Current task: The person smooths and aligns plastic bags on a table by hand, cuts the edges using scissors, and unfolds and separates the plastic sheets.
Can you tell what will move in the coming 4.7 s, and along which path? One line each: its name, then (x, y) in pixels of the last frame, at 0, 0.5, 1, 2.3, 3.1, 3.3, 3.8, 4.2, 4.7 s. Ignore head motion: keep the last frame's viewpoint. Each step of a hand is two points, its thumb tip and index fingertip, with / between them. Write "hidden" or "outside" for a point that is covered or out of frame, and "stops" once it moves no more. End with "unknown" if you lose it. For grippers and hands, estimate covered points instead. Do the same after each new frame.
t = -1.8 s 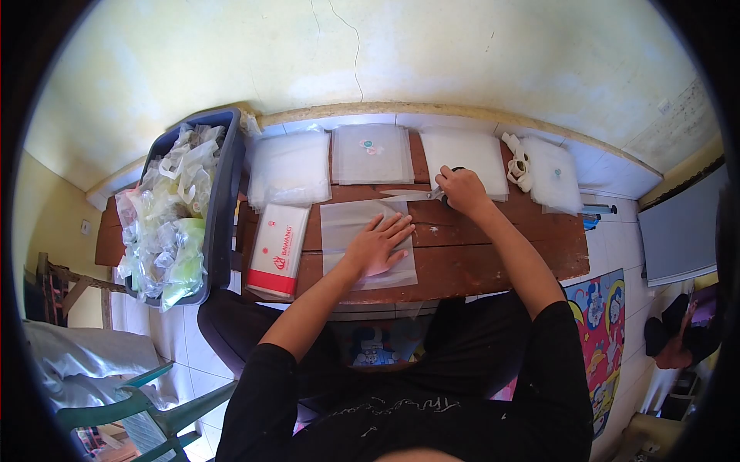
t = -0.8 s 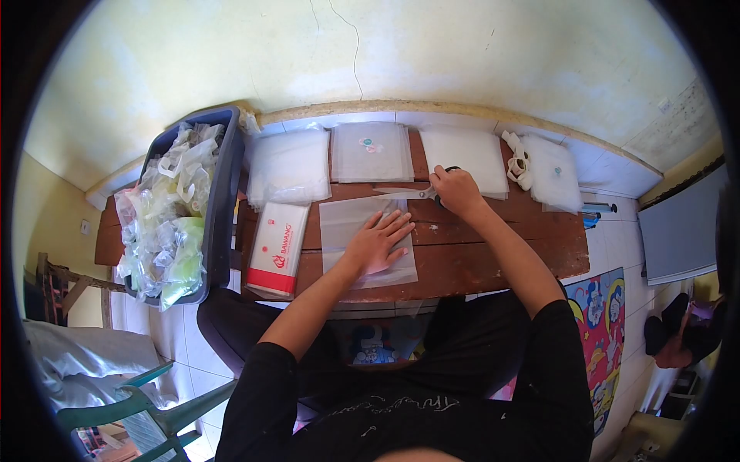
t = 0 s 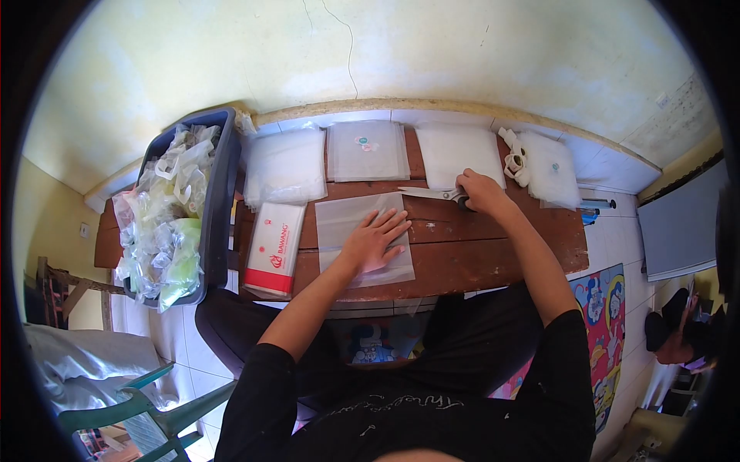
black-handled scissors: (447, 195) (441, 193) (432, 188) (437, 190) (420, 189) (416, 187) (410, 188) (414, 189) (423, 186)
right hand: (468, 201)/(462, 189) (462, 196)/(456, 182) (452, 186)/(446, 177) (457, 187)/(453, 181) (437, 183)/(434, 177) (432, 181)/(429, 174) (427, 180)/(423, 175) (430, 185)/(431, 177) (438, 183)/(437, 172)

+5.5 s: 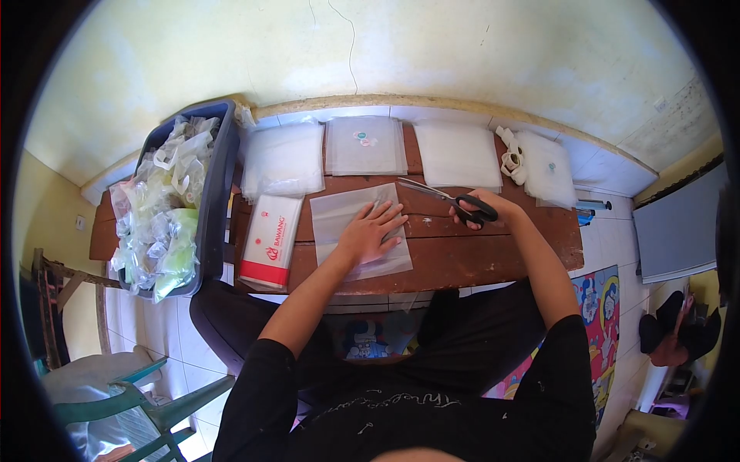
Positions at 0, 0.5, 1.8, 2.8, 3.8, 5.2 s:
black-handled scissors: (451, 201) (451, 207) (438, 202) (448, 193) (414, 182) (407, 179)
right hand: (458, 206)/(454, 214) (464, 207)/(456, 213) (456, 226)/(454, 202) (468, 211)/(460, 191) (433, 200)/(424, 176) (430, 188)/(419, 171)

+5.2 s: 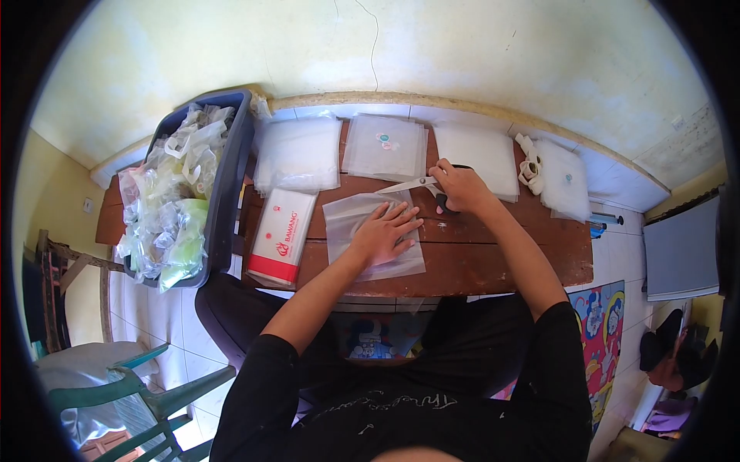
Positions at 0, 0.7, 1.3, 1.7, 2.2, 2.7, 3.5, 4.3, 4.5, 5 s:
black-handled scissors: (424, 181) (425, 178) (427, 180) (434, 179) (420, 180) (411, 180) (382, 177) (368, 174) (356, 173) (330, 151)
right hand: (448, 192)/(437, 175) (451, 186)/(438, 170) (451, 188)/(440, 173) (457, 184)/(444, 172) (447, 183)/(433, 171) (439, 182)/(426, 172) (416, 176)/(399, 168) (404, 171)/(384, 166) (392, 170)/(372, 165) (362, 165)/(348, 151)

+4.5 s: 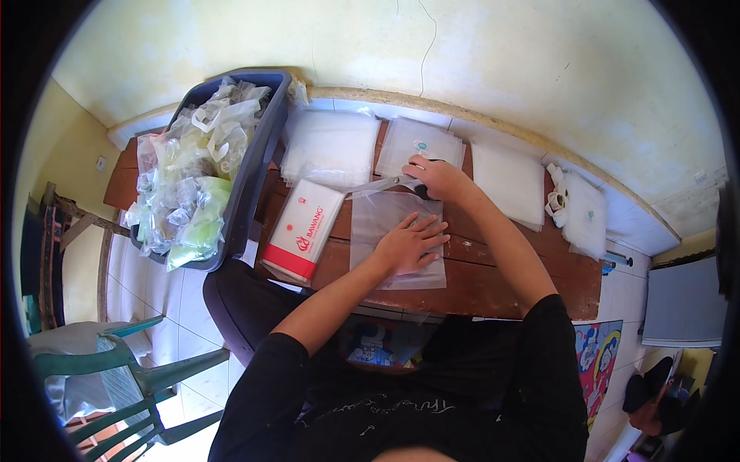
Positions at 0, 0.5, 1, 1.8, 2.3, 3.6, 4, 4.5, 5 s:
black-handled scissors: (397, 180) (377, 153) (426, 169) (473, 223) (474, 227) (474, 240) stops
clear plastic sheet: (398, 239) (398, 239) (398, 239) (397, 238) (397, 240) (399, 235) (420, 215) (436, 192) (438, 199)
right hand: (427, 181)/(408, 173) (399, 171)/(388, 154) (428, 199)/(437, 169) (472, 249)/(484, 228) (481, 256)/(485, 238) (437, 236)/(445, 221) (464, 206)/(465, 190) (500, 196)/(501, 179) (502, 196)/(508, 185)

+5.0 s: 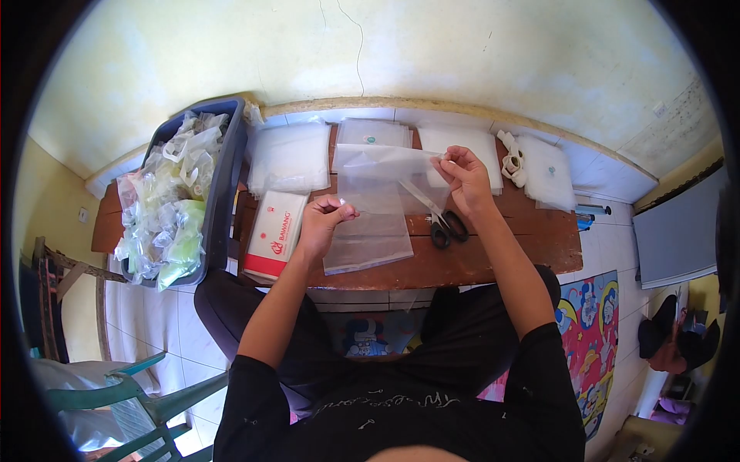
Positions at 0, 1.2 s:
clear plastic sheet: (390, 181) (462, 150)
left hand: (349, 207)/(345, 209) (437, 145)/(429, 132)
right hand: (444, 163)/(447, 151) (494, 158)/(497, 147)

